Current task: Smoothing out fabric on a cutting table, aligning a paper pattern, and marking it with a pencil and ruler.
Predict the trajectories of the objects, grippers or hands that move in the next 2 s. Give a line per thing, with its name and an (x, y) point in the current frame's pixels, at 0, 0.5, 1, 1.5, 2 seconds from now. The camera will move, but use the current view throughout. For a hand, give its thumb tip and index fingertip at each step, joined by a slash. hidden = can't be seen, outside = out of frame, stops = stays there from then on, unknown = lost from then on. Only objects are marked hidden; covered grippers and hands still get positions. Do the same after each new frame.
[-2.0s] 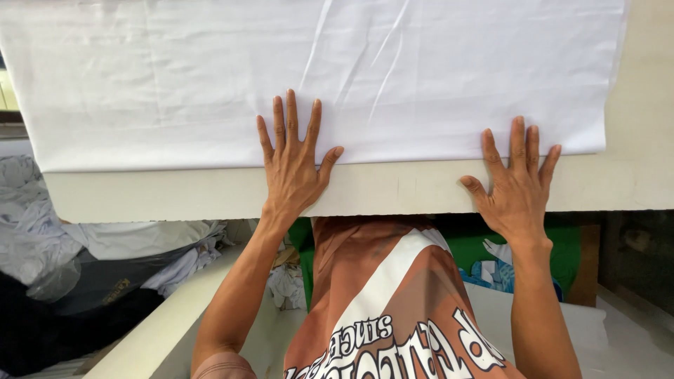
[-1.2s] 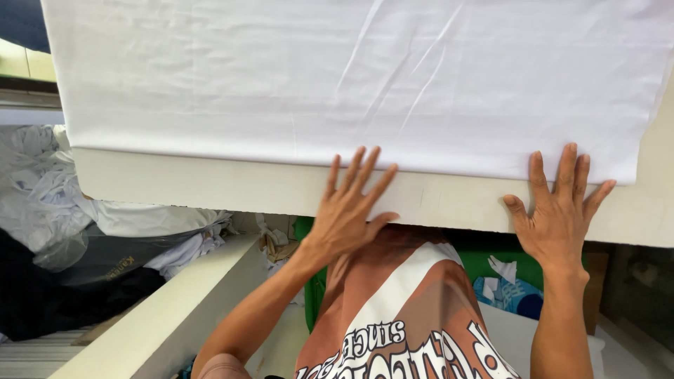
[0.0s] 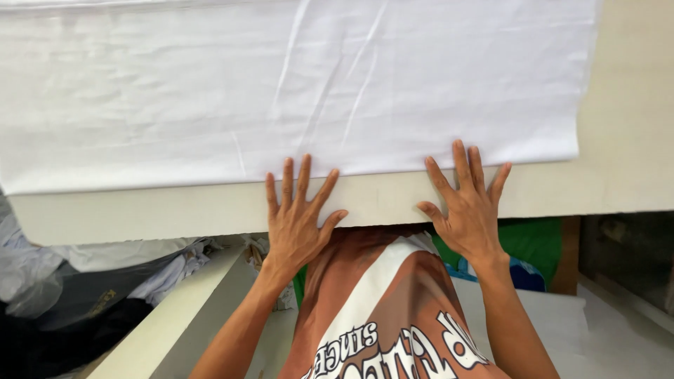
right hand: (415, 204)/(426, 158) (495, 185)/(518, 144) (422, 204)/(440, 155) (377, 212)/(383, 165) (479, 188)/(503, 148)

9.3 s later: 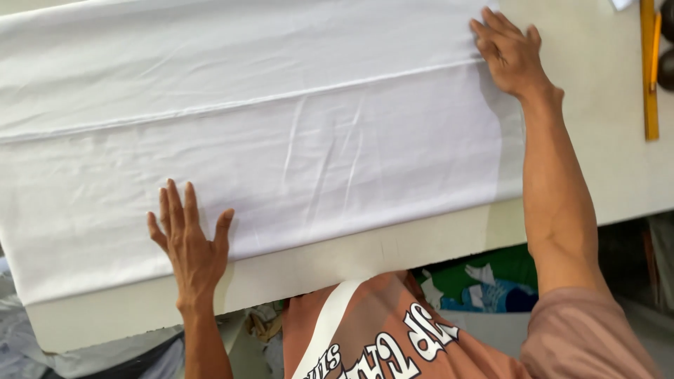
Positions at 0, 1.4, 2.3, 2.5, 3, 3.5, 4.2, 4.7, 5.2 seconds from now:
white folded fabric: (258, 126) (294, 107) (295, 108) (296, 109) (294, 114) (277, 117) (286, 123) (269, 134) (269, 134)
left hand: (230, 213)/(189, 183) (469, 68)/(464, 64) (468, 65)/(463, 64) (469, 63)/(463, 60) (400, 68)/(393, 57) (333, 90)/(323, 94) (267, 95)/(255, 86) (130, 138)/(73, 138) (278, 194)/(231, 164)
right hand: (480, 39)/(470, 24) (519, 11)/(483, 28) (519, 13)/(485, 24) (513, 19)/(486, 26) (482, 65)/(481, 28) (482, 61)/(480, 30) (482, 54)/(481, 30) unknown

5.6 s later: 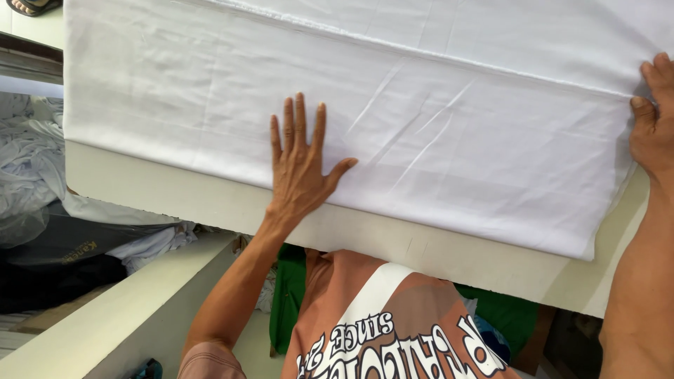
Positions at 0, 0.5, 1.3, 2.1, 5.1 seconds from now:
white folded fabric: (363, 82) (363, 82) (350, 49) (389, 61) (348, 107)
left hand: (360, 160)/(327, 105) (441, 221)/(445, 169) (467, 159)/(466, 129) (525, 80)/(522, 77) (124, 36)/(110, 44)
right hand: (640, 94)/(647, 65) (635, 99)/(643, 71) (622, 112)/(633, 98) (656, 123)/outside unknown

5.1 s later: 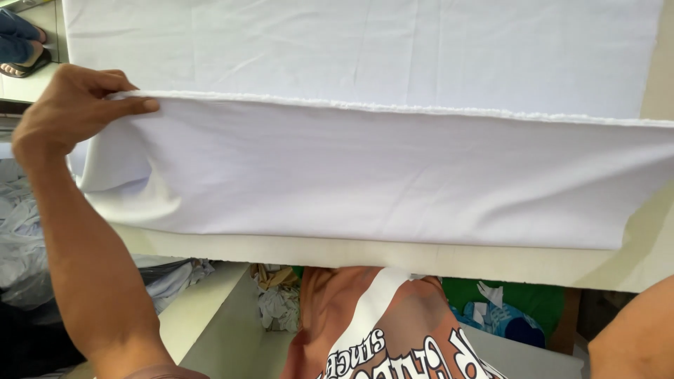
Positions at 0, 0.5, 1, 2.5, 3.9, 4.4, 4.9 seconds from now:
white folded fabric: (363, 132) (359, 112) (359, 100) (382, 100) stops
left hand: (155, 105)/(143, 114) (179, 77)/(166, 86) (181, 71)/(167, 82) (311, 183)/(262, 142) (367, 246)/(336, 196) (296, 210)/(255, 188) (288, 209)/(244, 190)

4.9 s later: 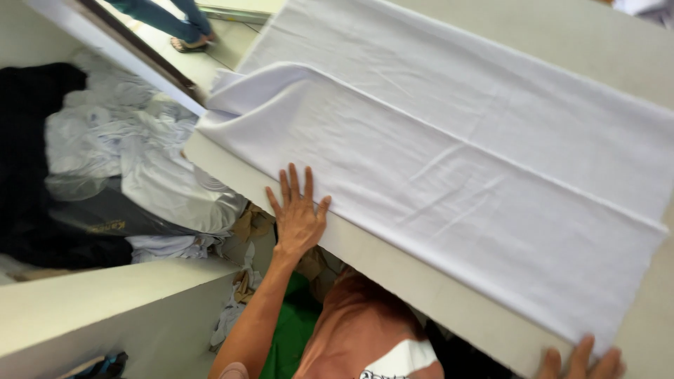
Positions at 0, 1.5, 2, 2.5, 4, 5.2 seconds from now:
dark metal ring weight: hidden outside outside outside (336, 103) (418, 155)

